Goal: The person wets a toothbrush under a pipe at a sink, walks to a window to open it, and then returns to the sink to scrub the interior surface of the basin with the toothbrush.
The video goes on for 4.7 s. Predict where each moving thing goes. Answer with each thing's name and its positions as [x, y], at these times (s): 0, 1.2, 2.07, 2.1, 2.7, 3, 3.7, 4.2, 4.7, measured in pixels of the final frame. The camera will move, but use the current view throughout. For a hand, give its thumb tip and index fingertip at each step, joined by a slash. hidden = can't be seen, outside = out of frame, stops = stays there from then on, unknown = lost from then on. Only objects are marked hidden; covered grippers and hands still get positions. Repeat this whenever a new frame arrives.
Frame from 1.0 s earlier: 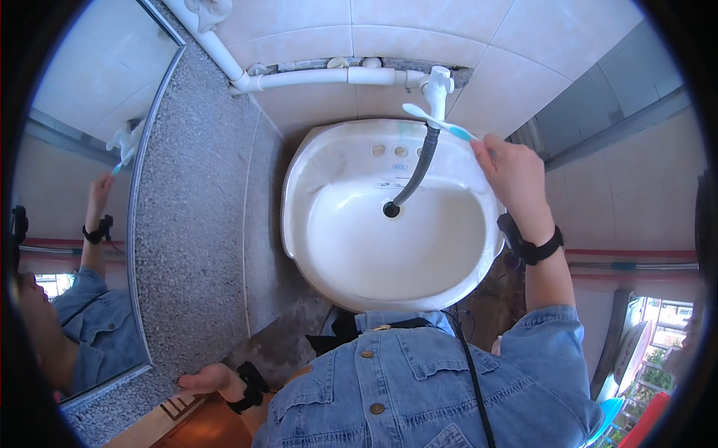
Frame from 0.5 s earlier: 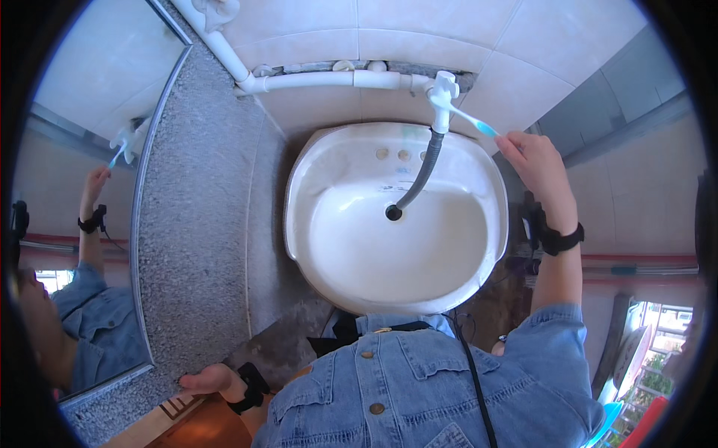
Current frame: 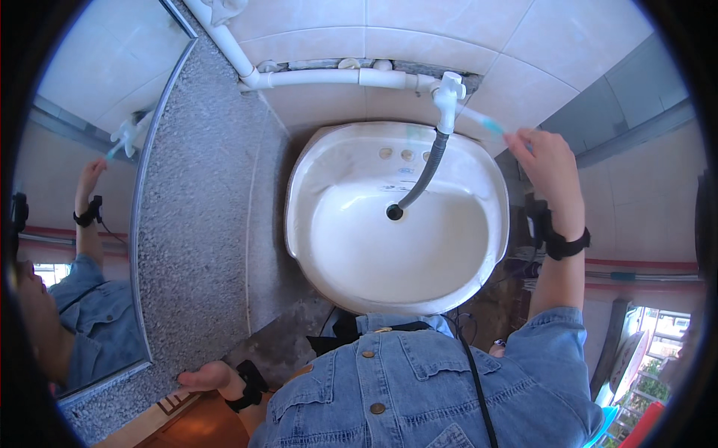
white and teal toothbrush: [482, 120] [447, 141] [436, 125] [436, 121] [438, 116] [437, 147] [455, 130] [458, 134] [443, 124]
left hand: [178, 378]/[155, 381] [167, 366]/[150, 374] [162, 367]/[148, 385] [161, 367]/[148, 384] [165, 365]/[156, 382] [172, 373]/[153, 395] [180, 395]/[158, 384] [184, 390]/[163, 382] [207, 384]/[175, 378]
right hand: [509, 132]/[522, 148] [459, 159]/[454, 182] [448, 150]/[432, 165] [448, 147]/[432, 162] [449, 141]/[435, 156] [446, 167]/[447, 179] [467, 147]/[471, 159] [467, 150]/[471, 163] [451, 139]/[448, 137]

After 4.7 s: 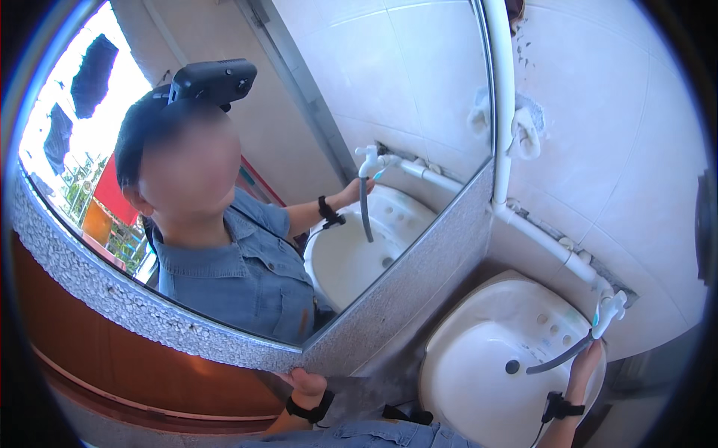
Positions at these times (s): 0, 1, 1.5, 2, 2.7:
white and teal toothbrush: [596, 320] [599, 327] [602, 331] [603, 339] [605, 348]
left hand: [295, 373]/[271, 345] [317, 372]/[281, 349] [312, 373]/[285, 355] [323, 378]/[295, 351] [299, 373]/[279, 342]
right hand: [593, 336]/[592, 332] [595, 340]/[601, 334] [602, 342]/[601, 346] [603, 346]/[600, 354] [603, 360]/[601, 363]

